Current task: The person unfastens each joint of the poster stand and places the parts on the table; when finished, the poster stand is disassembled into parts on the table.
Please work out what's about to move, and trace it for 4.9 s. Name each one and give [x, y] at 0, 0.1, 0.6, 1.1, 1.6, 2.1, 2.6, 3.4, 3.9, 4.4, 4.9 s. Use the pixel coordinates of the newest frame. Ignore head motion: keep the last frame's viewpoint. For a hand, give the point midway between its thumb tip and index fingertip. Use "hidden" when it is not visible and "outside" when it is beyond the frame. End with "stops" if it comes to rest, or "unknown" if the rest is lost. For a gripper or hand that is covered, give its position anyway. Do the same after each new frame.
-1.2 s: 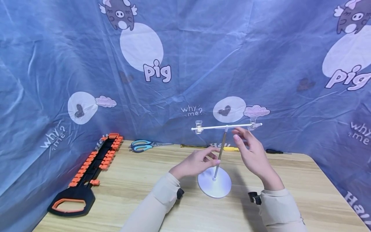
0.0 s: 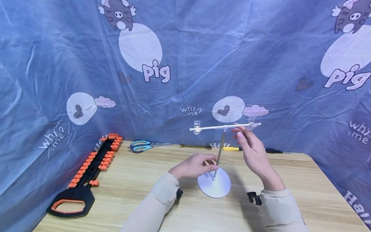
white crossbar with clear clips: [225, 127] [225, 127] [227, 128] [230, 132] stops
thin metal pole: [220, 154] [220, 154] [221, 156] [223, 159] stops
round white stand base: [214, 182] [214, 182] [214, 183] [217, 187] stops
left hand: [223, 168] [223, 168] [224, 171] [226, 176] stops
right hand: [240, 131] [240, 131] [239, 129] [236, 131] [234, 138] [234, 141] [233, 140] stops

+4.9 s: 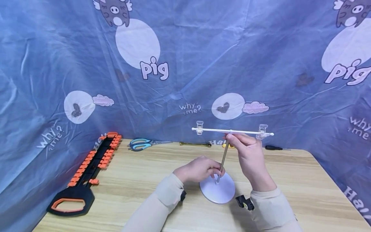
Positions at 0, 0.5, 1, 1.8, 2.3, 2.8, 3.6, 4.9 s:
white crossbar with clear clips: [231, 131] [231, 131] [231, 130] [231, 128] [235, 126] [258, 121] [258, 134] [244, 158]
right hand: [230, 136] [230, 136] [228, 135] [228, 133] [232, 129] [253, 123] [260, 135] [251, 160]

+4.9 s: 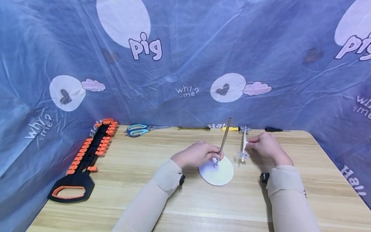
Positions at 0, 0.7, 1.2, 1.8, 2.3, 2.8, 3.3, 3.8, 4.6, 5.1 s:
right hand: [251, 145] [253, 151] [253, 152] [245, 139] [242, 136] [240, 136] [237, 138] [237, 139] [237, 140] [231, 144]

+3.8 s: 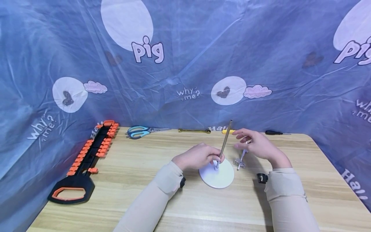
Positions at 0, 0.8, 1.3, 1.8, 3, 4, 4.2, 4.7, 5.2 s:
thin metal pole: [224, 143] [224, 143] [224, 143] [223, 143] [218, 139] [214, 137] [216, 136] [186, 109] [180, 119]
round white stand base: [217, 172] [217, 172] [217, 172] [217, 172] [212, 169] [208, 166] stops
left hand: [225, 162] [226, 162] [225, 163] [224, 162] [220, 158] [216, 155] [216, 149] [195, 128] [188, 123]
right hand: [238, 141] [237, 142] [231, 146] [220, 162] [218, 172] [217, 167] stops

